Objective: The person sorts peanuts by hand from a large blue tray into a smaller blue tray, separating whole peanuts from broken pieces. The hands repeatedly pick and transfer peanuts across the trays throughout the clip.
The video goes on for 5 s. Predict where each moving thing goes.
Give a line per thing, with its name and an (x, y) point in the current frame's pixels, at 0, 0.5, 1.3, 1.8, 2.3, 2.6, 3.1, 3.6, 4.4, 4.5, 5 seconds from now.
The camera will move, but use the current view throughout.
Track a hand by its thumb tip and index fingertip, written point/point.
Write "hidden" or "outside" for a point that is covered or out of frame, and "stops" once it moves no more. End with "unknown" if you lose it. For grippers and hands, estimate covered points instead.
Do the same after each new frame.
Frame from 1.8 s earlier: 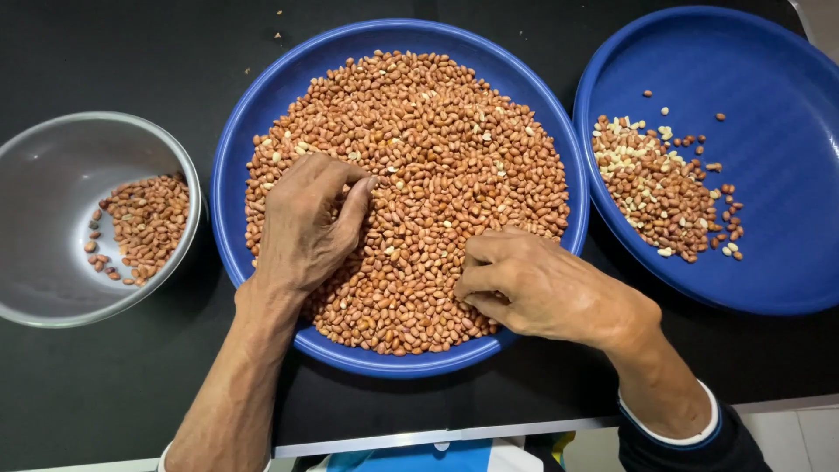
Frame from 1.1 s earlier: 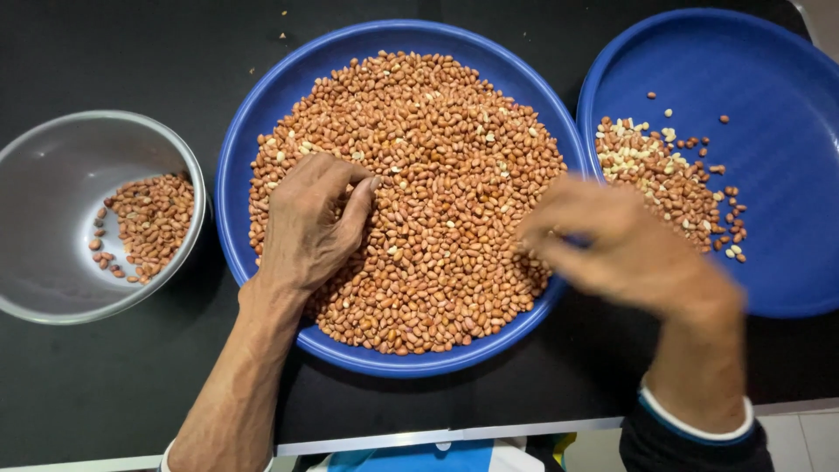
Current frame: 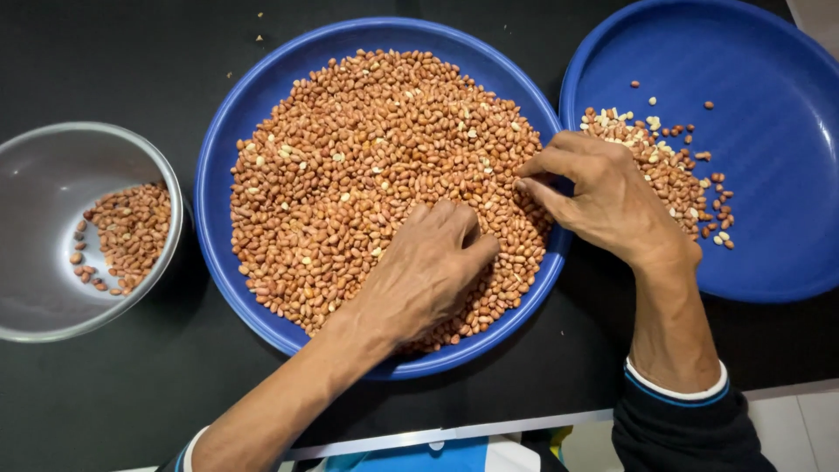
left hand: (474, 255)/(478, 251) (403, 238)/(410, 233) (486, 282)/(493, 266) (488, 267)/(484, 266) (492, 264)/(484, 261) (265, 222)/(297, 197) (152, 193)/(141, 174) (502, 324)/(528, 288) (454, 267)/(450, 261) (460, 274)/(453, 271) (442, 261)/(442, 241)
right hand: (523, 182)/(524, 177) (501, 208)/(495, 193) (492, 216)/(493, 213) (491, 211)/(498, 210) (490, 209)/(497, 208) (510, 197)/(511, 196) (505, 208)/(507, 206) (508, 206)/(508, 203) (500, 217)/(495, 208) (498, 210)/(492, 204) (504, 229)/(490, 215)

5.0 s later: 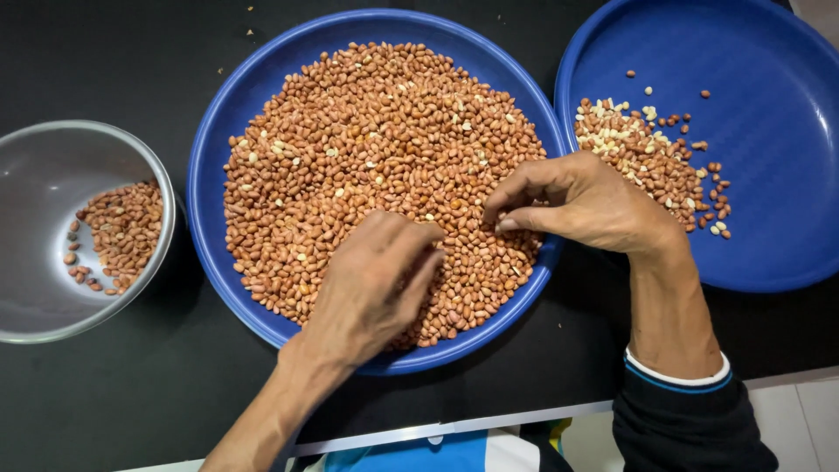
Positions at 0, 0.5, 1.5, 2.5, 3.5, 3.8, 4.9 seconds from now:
left hand: (439, 258)/(439, 238) (373, 211)/(372, 207) (356, 211)/(358, 216) (131, 195)/(128, 179) (294, 212)/(299, 217) (330, 234)/(326, 225) (308, 226)/(313, 219)
right hand: (501, 224)/(487, 211) (498, 219)/(487, 201) (455, 237)/(449, 219) (560, 158)/(565, 135) (461, 244)/(450, 241) (439, 249)/(432, 243) (381, 252)/(387, 240)

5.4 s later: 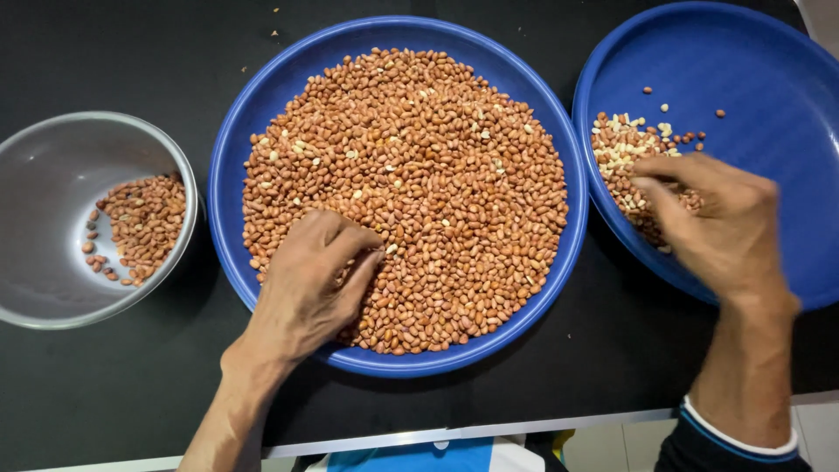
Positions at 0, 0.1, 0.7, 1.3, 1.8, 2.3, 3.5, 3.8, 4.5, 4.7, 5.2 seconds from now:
left hand: (379, 253)/(378, 248) (376, 245)/(373, 243) (361, 278)/(364, 270) (366, 294)/(362, 293) (339, 273)/(344, 266) (352, 287)/(355, 282) (337, 251)/(342, 251) (339, 247)/(341, 255) (344, 246)/(344, 248) stops
right hand: (636, 183)/(634, 165) (678, 179)/(673, 167) (506, 241)/(501, 227) (471, 240)/(468, 229) (439, 269)/(435, 257) (409, 248)/(406, 235) (383, 230)/(400, 242) (422, 235)/(429, 229) (387, 260)/(359, 238) (392, 243)/(374, 244) (384, 240)/(364, 241)

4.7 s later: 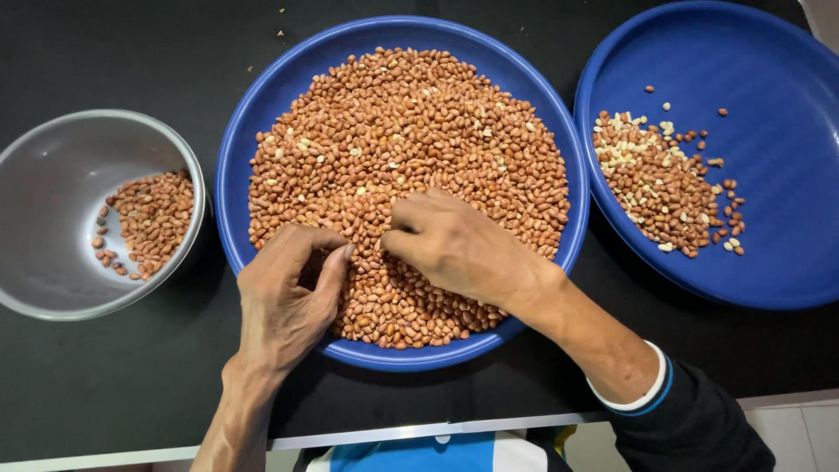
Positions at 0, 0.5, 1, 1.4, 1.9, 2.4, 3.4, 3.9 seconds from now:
pale skinless peanut: (399, 245) (409, 249) (419, 253) (530, 241) (703, 192) hidden hidden hidden
left hand: (347, 245)/(347, 247) (348, 244)/(348, 246) (346, 243)/(349, 247) (321, 242)/(325, 241) (106, 211)/(104, 202) (135, 213)/(138, 201) (374, 221)/(373, 217) (378, 221)/(378, 214)
right hand: (397, 242)/(379, 243) (389, 239)/(370, 239) (423, 259)/(402, 254) (517, 256)/(512, 242) (692, 201)/(699, 186) (708, 203)/(722, 176) (476, 226)/(481, 227) (495, 223)/(480, 211)

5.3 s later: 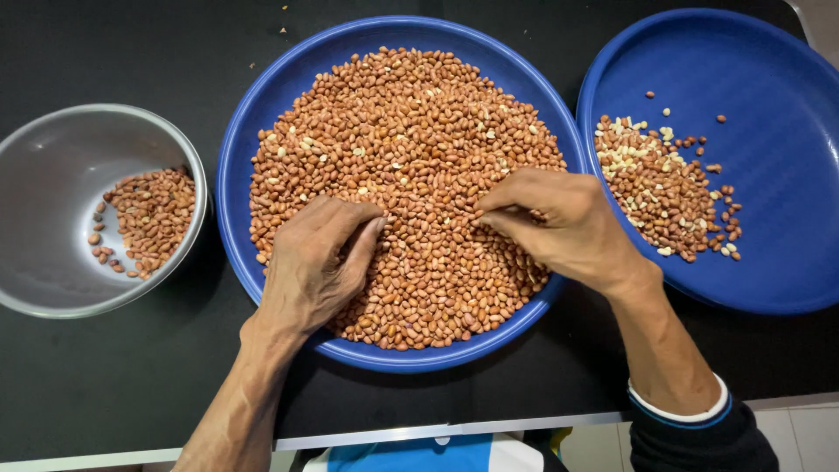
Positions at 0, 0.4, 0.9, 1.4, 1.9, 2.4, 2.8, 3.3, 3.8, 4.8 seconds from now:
bunch of red-skinned peanuts: (410, 142) (410, 142) (410, 142) (410, 142) (407, 144) (414, 154) (432, 196) (410, 215) stops
left hand: (380, 223)/(381, 216) (381, 221)/(379, 215) (383, 221)/(382, 215) (281, 162)/(286, 145) (314, 118)/(271, 122) (405, 145)/(399, 142) (405, 188)/(419, 170) (350, 188)/(359, 185) (331, 184)/(340, 179) (331, 185)/(339, 180)
right hand: (481, 221)/(478, 211) (632, 185)/(636, 173) (633, 189)/(633, 172) (531, 155)/(524, 141) (482, 101)/(479, 92) (413, 126)/(407, 142) (477, 198)/(451, 179) (466, 226)/(455, 214) (418, 229)/(419, 224) (407, 244)/(409, 239)

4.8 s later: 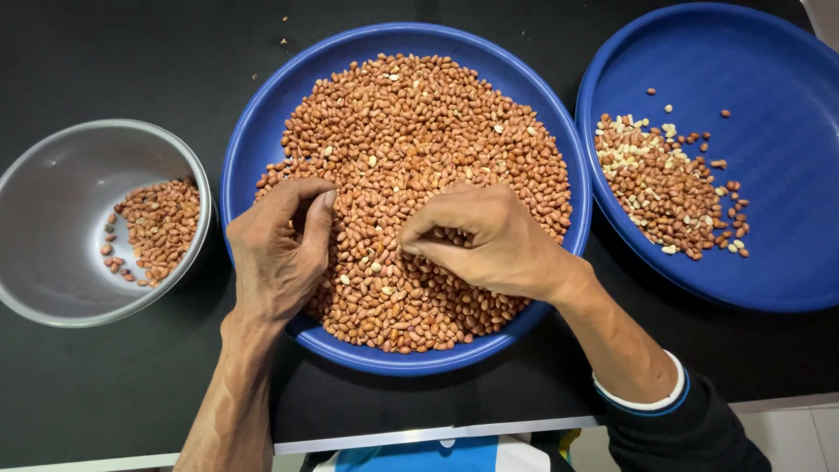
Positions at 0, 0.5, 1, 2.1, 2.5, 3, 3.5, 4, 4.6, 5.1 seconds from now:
left hand: (324, 195)/(332, 190) (324, 196)/(333, 194) (329, 198)/(336, 199) (328, 196)/(338, 195) (333, 194)/(339, 192) (325, 202)/(334, 202) (328, 200)/(336, 203) (329, 201)/(337, 201) (314, 189)/(322, 190) (304, 186)/(311, 189)
right hand: (399, 253)/(400, 248) (429, 263)/(420, 221) (697, 133)/(692, 122) (394, 266)/(395, 271) (389, 268)/(366, 268) (532, 203)/(518, 199) (666, 179)/(677, 162) (382, 285)/(395, 292) (350, 281)/(337, 290) (343, 275)/(326, 286)

